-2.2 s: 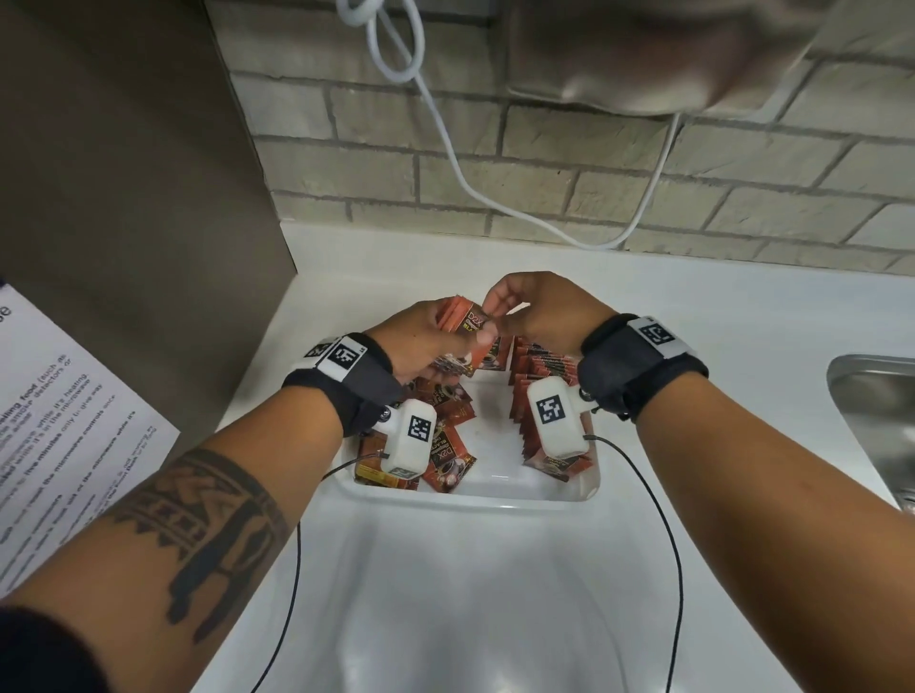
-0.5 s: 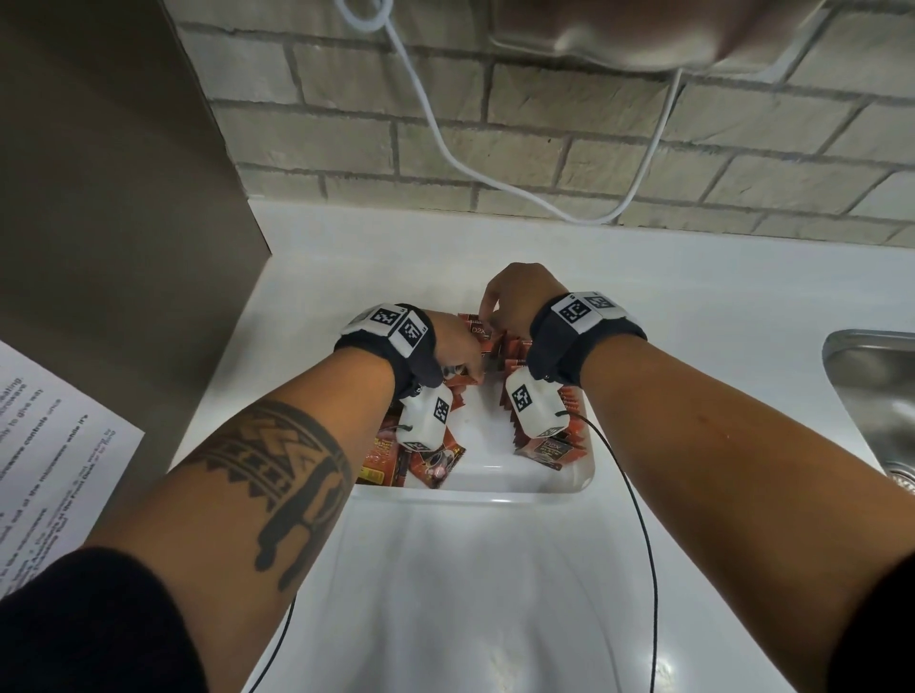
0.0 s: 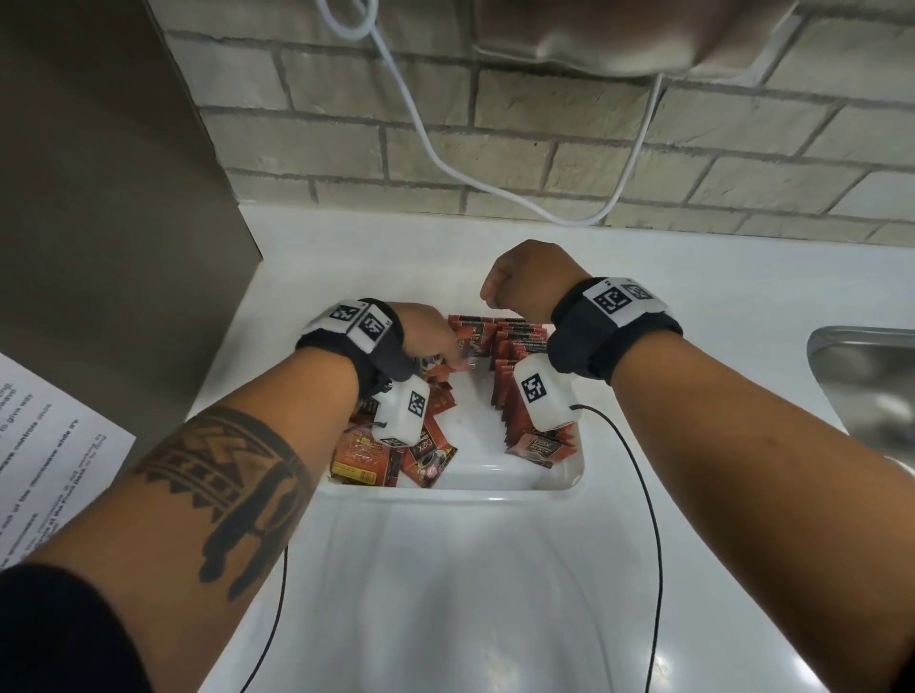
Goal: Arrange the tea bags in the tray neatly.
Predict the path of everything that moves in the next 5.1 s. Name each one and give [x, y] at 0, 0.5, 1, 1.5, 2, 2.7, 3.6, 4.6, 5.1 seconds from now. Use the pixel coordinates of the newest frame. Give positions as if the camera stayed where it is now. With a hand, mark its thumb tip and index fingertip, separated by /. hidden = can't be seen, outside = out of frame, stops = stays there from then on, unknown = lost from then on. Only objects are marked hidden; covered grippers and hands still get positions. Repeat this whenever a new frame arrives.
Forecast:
bunch of red sachets: hidden [412, 291] [414, 371] [449, 370] [451, 369] [425, 286] hidden hidden hidden
red and black sachet: hidden [440, 302] [466, 326] [471, 337] [475, 338] [474, 341] hidden hidden hidden
red and black sachet: hidden hidden hidden hidden hidden [452, 298] [470, 337] [472, 337] [472, 344]
left hand: [466, 362]/[442, 365] [467, 331]/[461, 308] [453, 373]/[449, 379] [481, 374]/[471, 387] [478, 373]/[475, 386] [468, 316]/[471, 315] [462, 377]/[443, 376] [476, 381]/[447, 387] [470, 374]/[449, 372]
right hand: [497, 293]/[489, 299] [458, 300]/[461, 296] [490, 301]/[482, 310] [484, 317]/[499, 324] [489, 320]/[489, 325] [471, 288]/[472, 292] [482, 312]/[485, 317] [488, 315]/[486, 319] [498, 300]/[491, 309]

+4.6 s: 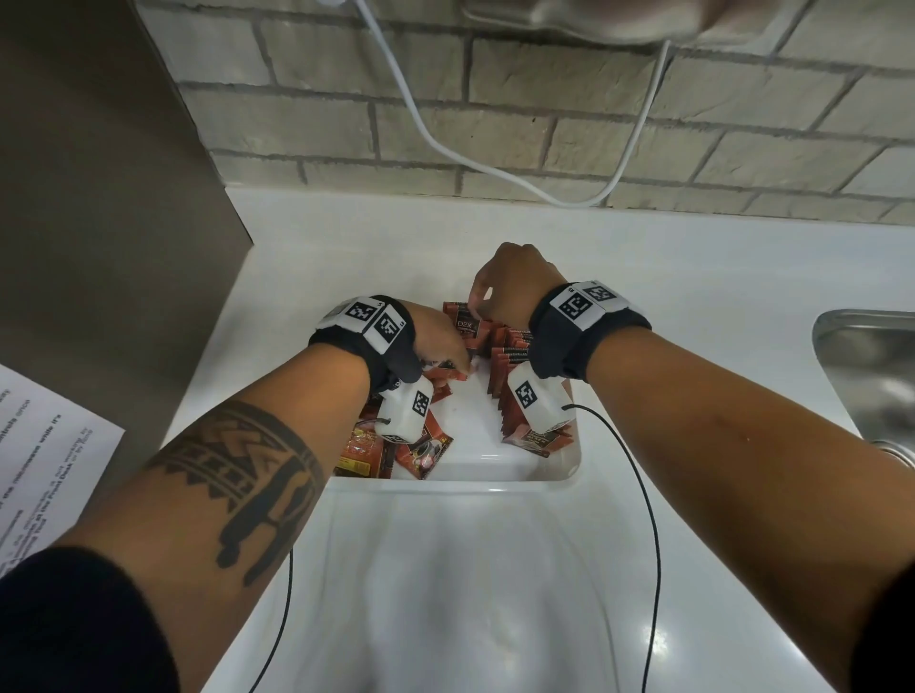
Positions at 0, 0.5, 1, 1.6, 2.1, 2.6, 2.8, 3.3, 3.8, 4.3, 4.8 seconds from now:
bunch of red sachets: hidden hidden [408, 279] hidden hidden hidden hidden hidden hidden hidden [426, 270]
red and black sachet: hidden hidden [443, 285] [462, 327] [465, 326] [463, 324] [463, 323] [462, 323] [463, 324] [464, 325] [468, 336]
left hand: [472, 370]/[442, 376] [465, 362]/[444, 361] [461, 300]/[467, 290] [462, 368]/[464, 358] [464, 366]/[447, 372] [469, 370]/[446, 385] [473, 370]/[452, 380] [472, 371]/[451, 383] [473, 372]/[451, 381] [462, 370]/[451, 380] [473, 312]/[475, 298]
right hand: [483, 302]/[482, 306] [493, 287]/[486, 296] [463, 283]/[467, 277] [490, 307]/[478, 318] [482, 320]/[476, 322] [485, 330]/[477, 327] [484, 325]/[480, 318] [485, 318]/[481, 314] [485, 319]/[480, 312] [485, 315]/[476, 312] [480, 289]/[478, 281]

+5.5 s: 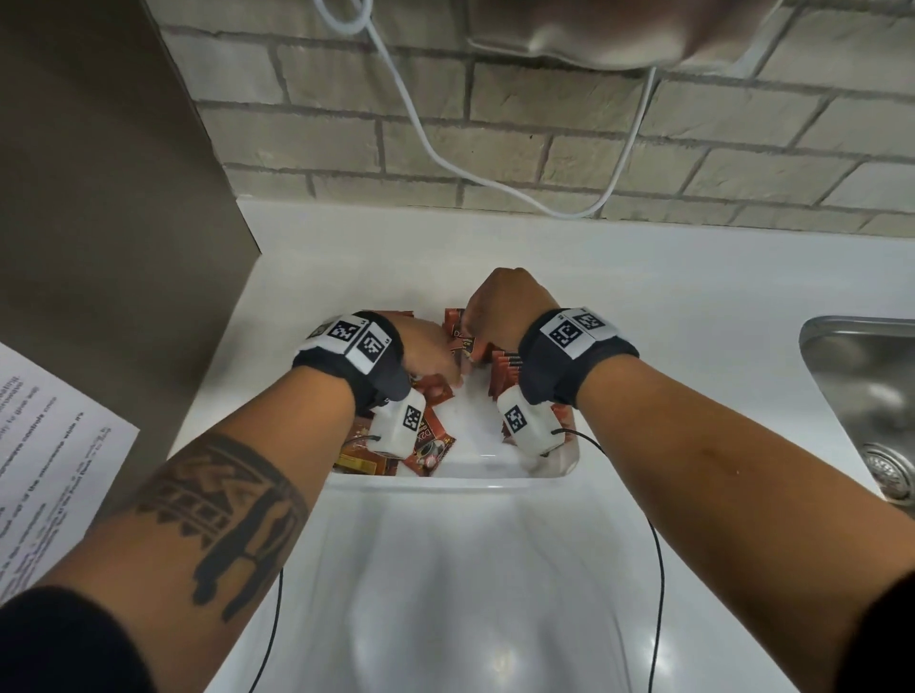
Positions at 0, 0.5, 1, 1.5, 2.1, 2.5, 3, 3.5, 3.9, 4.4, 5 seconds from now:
red and black sachet: hidden hidden hidden hidden [479, 304] [459, 330] [464, 330] [464, 330] [465, 330] hidden hidden
red and black sachet: hidden hidden hidden hidden hidden hidden hidden hidden hidden [454, 303] [467, 338]
left hand: [465, 380]/[446, 379] [470, 375]/[451, 384] [473, 377]/[452, 389] [467, 368]/[453, 378] [433, 345]/[395, 356] [460, 380]/[465, 375] [470, 384]/[449, 390] [478, 381]/[453, 389] [479, 381]/[460, 392] [458, 346]/[482, 334] [438, 387]/[433, 389]
right hand: [478, 322]/[486, 333] [481, 324]/[477, 330] [480, 318]/[468, 320] [494, 303]/[479, 314] [500, 285]/[493, 291] [481, 313]/[493, 322] [482, 326]/[478, 329] [486, 330]/[476, 334] [491, 326]/[477, 328] [476, 302]/[474, 298] [496, 317]/[483, 327]

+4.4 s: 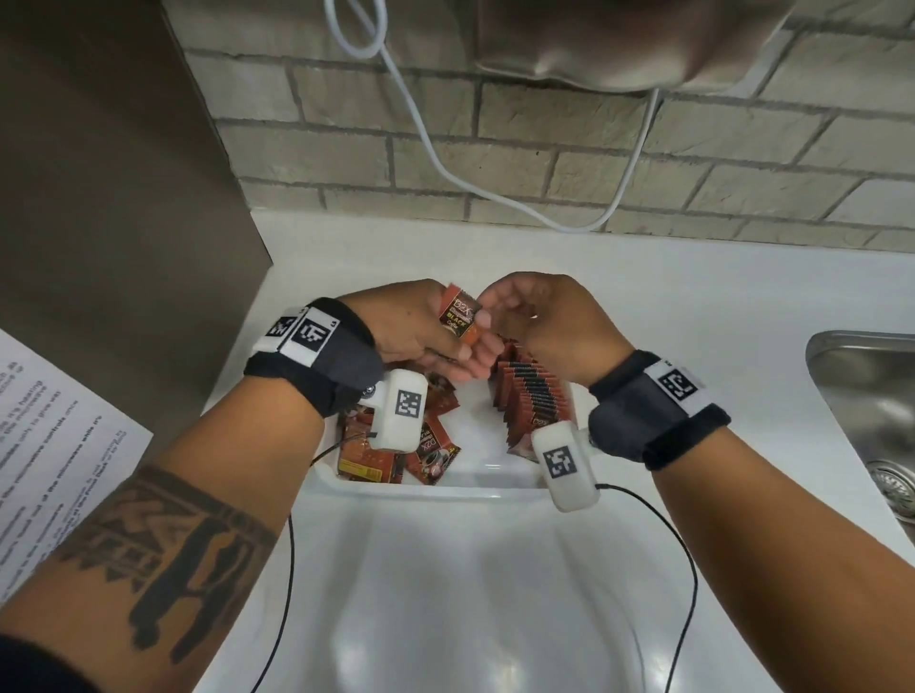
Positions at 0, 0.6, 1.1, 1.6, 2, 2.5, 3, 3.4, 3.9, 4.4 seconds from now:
red and black sachet: [460, 314] [473, 349] [473, 348] [475, 348] [475, 348] [473, 357] stops
left hand: [464, 357]/[487, 345] [444, 397]/[439, 398] [464, 389]/[480, 378] [470, 389]/[479, 381] [475, 388]/[479, 383] [444, 356]/[451, 366] [388, 368]/[415, 338] [387, 359]/[406, 319] [381, 356]/[393, 351] [395, 357]/[398, 332]
right hand: [482, 313]/[480, 310] [501, 328]/[488, 338] [496, 343]/[492, 347] [495, 344]/[487, 350] [502, 338]/[492, 346] [510, 314]/[496, 328] [421, 403]/[430, 409] [425, 403]/[432, 415] [428, 394]/[431, 404] [431, 378]/[423, 383]

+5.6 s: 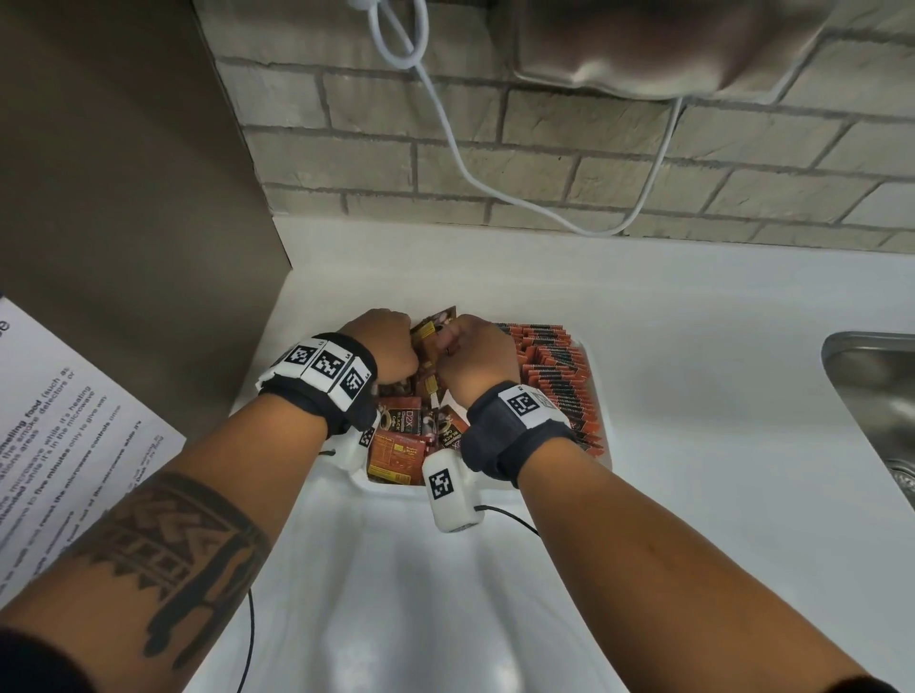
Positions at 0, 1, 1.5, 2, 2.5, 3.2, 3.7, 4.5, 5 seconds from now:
bunch of orange sachets: [430, 339] [444, 304] [427, 319] [409, 319] [407, 322] [455, 337] [449, 315] [467, 329] [461, 349]
red and black sachet: [450, 432] [450, 432] [450, 432] [452, 455] [452, 435] [519, 314] [522, 327] [573, 304] [563, 320]
left hand: [396, 356]/[395, 360] [409, 246]/[442, 295] [445, 301]/[459, 291] [428, 302]/[438, 300] [425, 313]/[433, 299] [470, 301]/[473, 290] [469, 310]/[460, 268] [488, 336]/[477, 285] [466, 309]/[478, 289]
right hand: [446, 362]/[433, 350] [465, 317]/[476, 299] [474, 336]/[478, 332] [456, 464]/[467, 437] [461, 425]/[466, 421] [504, 346]/[509, 329] [498, 368]/[505, 334] [577, 288]/[566, 278] [499, 341]/[493, 326]

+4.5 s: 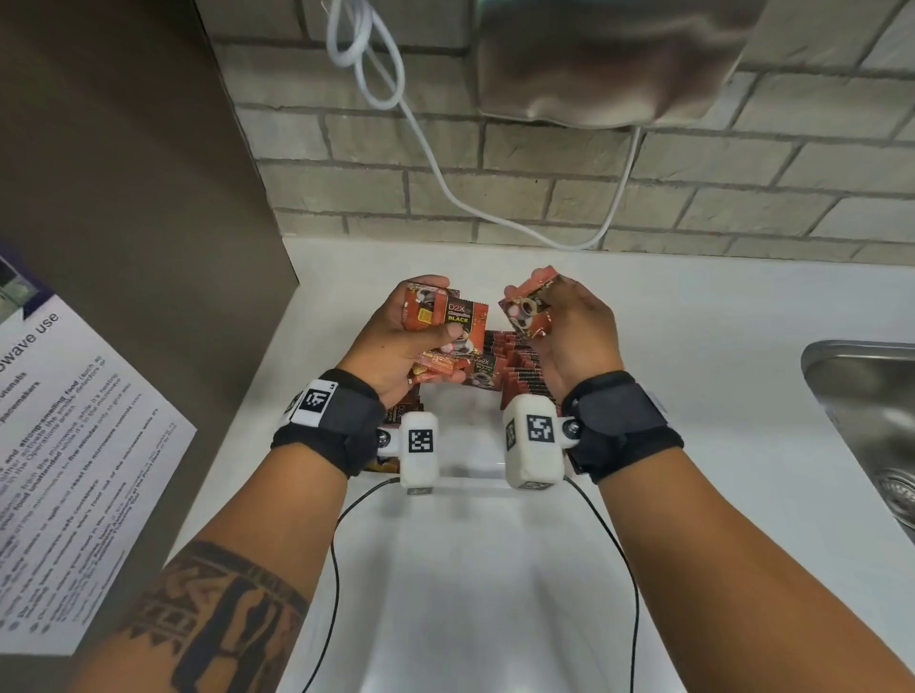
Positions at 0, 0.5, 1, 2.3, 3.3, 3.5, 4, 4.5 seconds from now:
bunch of orange sachets: [442, 329] [436, 346] [446, 339] [450, 328] [430, 314] [440, 332] [444, 325] [449, 323]
red and black sachet: [529, 303] [518, 316] [514, 314] [510, 309] [524, 305] [543, 286] [510, 284] [520, 284]
left hand: [460, 334]/[452, 291] [439, 310]/[452, 293] [438, 297]/[445, 300] [469, 287]/[463, 295] [457, 302]/[444, 278] [476, 322]/[468, 305] [471, 294]/[464, 289] [470, 330]/[462, 288]
right hand: [539, 292]/[528, 283] [468, 338]/[465, 326] [470, 332]/[481, 321] [463, 333]/[474, 305] [478, 319]/[489, 295] [504, 303]/[511, 273] [480, 293]/[478, 281] [475, 299]/[481, 271]

